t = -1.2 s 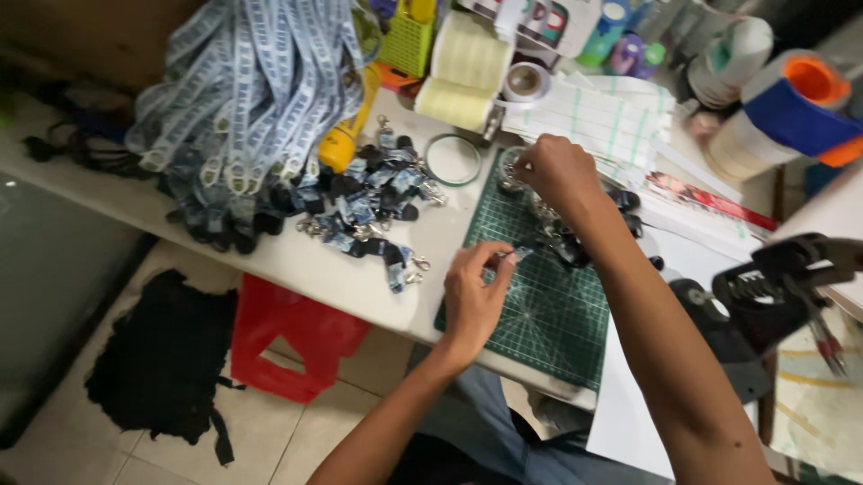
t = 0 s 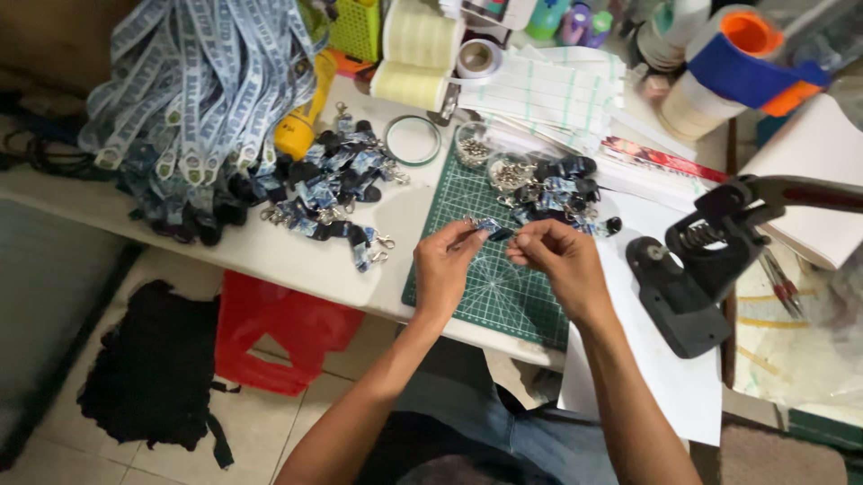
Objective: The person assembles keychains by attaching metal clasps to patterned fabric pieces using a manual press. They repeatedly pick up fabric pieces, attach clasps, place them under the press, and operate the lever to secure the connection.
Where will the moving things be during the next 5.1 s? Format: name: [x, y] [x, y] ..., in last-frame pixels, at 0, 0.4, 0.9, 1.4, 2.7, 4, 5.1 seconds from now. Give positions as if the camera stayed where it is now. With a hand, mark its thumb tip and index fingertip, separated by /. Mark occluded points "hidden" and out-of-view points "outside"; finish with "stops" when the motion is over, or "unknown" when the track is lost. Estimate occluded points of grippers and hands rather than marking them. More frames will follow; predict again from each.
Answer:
blue patterned fabric piece with clasp and black buckle: [491, 229] [509, 240] [525, 258] [606, 268] [649, 241] [649, 265] [650, 264]
long lever of black hand press: [806, 193] [806, 193] [806, 193] [806, 193] [806, 193] [806, 193] [846, 307]
left hand: [484, 234]/[481, 229] [507, 250]/[503, 238] [522, 263]/[520, 254] [593, 262]/[594, 257] [646, 247]/[650, 235] [654, 275]/[652, 257] outside
right hand: [524, 238]/[516, 239] [521, 247]/[520, 246] [531, 260]/[533, 261] [774, 293]/[781, 281] [678, 251]/[670, 241] outside [859, 355]/[842, 371]

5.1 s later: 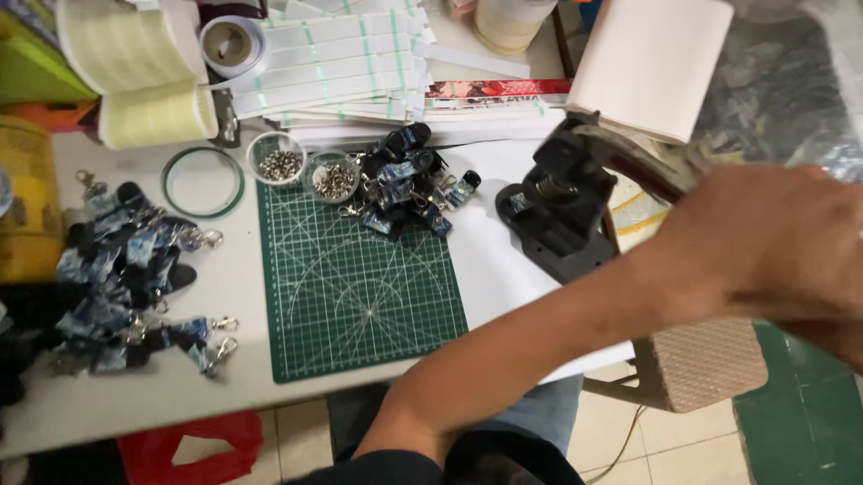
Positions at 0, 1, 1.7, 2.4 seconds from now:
blue patterned fabric piece with clasp and black buckle: [518, 203] [503, 194] [481, 196] hidden
long lever of black hand press: [694, 195] [654, 72] [743, 113] hidden
blue patterned fabric piece with clasp and black buckle: [460, 190] hidden hidden [431, 163]
left hand: outside/[815, 251] [513, 197]/[501, 158] [480, 209]/[474, 192] [394, 272]/[365, 239]
right hand: [716, 237]/[707, 248] [628, 73]/[668, 52] [708, 54]/outside [427, 177]/[431, 158]

